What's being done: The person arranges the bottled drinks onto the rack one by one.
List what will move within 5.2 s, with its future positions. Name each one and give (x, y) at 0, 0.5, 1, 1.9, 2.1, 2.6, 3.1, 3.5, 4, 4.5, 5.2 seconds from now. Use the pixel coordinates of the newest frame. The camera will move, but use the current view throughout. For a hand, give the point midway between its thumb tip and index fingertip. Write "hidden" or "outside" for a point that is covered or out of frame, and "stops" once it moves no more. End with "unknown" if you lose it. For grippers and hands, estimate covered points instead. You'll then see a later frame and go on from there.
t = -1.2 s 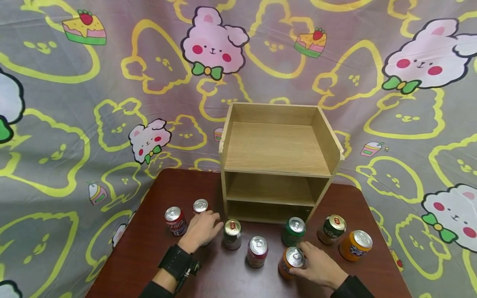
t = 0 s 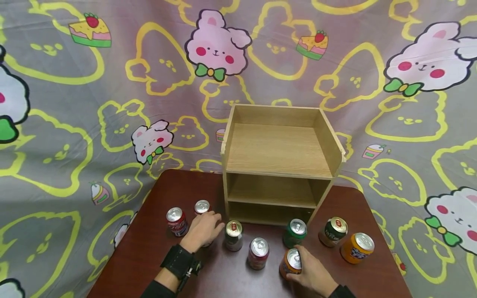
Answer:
orange Fanta can: (291, 264) (291, 263) (290, 262) (290, 258) (289, 258) (289, 252) (290, 246) (291, 238) (291, 231) (292, 223) (288, 209)
right hand: (289, 264) (289, 264) (288, 262) (286, 257) (286, 257) (287, 250) (288, 244) (288, 237) (288, 229) (289, 221) (285, 208)

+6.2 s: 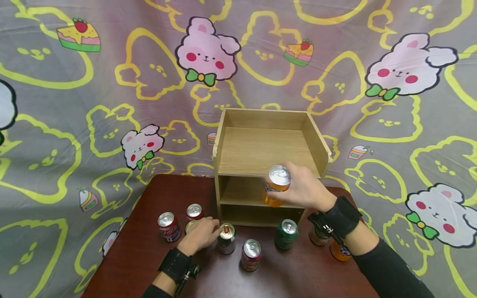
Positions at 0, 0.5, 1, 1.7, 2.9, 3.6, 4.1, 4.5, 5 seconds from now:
orange Fanta can: (277, 185) (276, 175) (274, 166) (268, 161) (260, 154) (257, 150) (254, 146) (252, 144) (251, 142)
right hand: (272, 183) (271, 171) (271, 160) (266, 154) (258, 144) (254, 141) (252, 137) (250, 136) (249, 133)

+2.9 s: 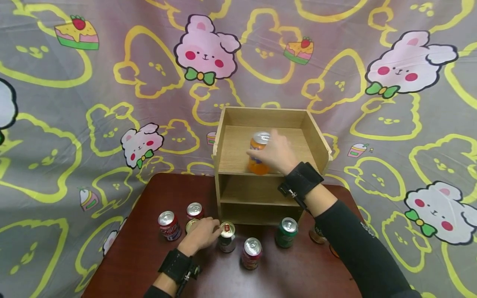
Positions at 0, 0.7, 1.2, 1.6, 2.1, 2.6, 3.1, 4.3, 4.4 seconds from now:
orange Fanta can: (260, 153) (257, 149) (254, 145) (252, 143) (251, 140) (248, 138) (246, 135) (242, 130) (242, 129)
right hand: (258, 143) (254, 139) (252, 136) (250, 134) (249, 132) (246, 129) (244, 124) (240, 121) (240, 121)

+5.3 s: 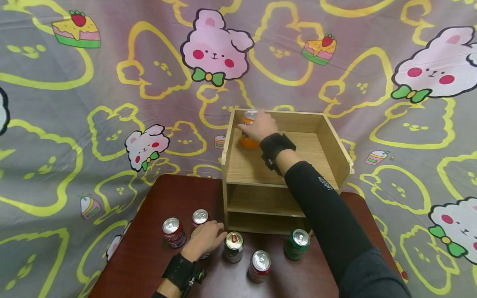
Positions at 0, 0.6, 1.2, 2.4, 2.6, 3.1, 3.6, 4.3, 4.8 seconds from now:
right hand: (248, 120) (247, 118) (246, 116) (244, 112) (245, 110) (246, 110) (244, 112) stops

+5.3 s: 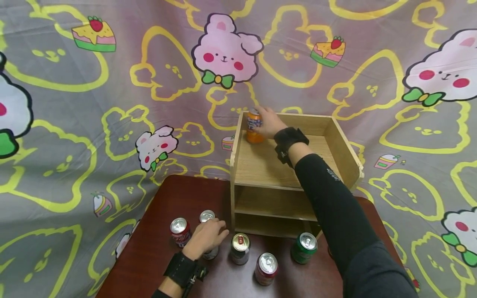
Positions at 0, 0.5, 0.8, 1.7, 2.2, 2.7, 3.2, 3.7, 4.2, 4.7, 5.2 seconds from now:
left hand: (226, 231) (225, 230) (225, 231) (224, 231) (228, 235) (230, 236) (231, 239) (232, 239) stops
right hand: (254, 118) (254, 118) (255, 118) (262, 113) (270, 126) (281, 154) (280, 203) (262, 237) (265, 256) (269, 267) (266, 268)

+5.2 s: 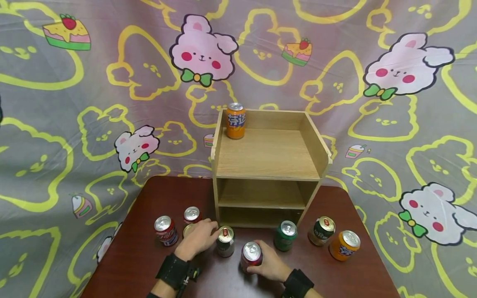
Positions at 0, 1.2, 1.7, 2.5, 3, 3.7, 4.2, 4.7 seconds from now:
red can with yellow label: (250, 257) (252, 256) (255, 247) (266, 220) (270, 202) (270, 180) (270, 165) (269, 155)
right hand: (249, 257) (248, 256) (251, 246) (261, 219) (266, 198) (267, 173) (267, 158) (266, 148)

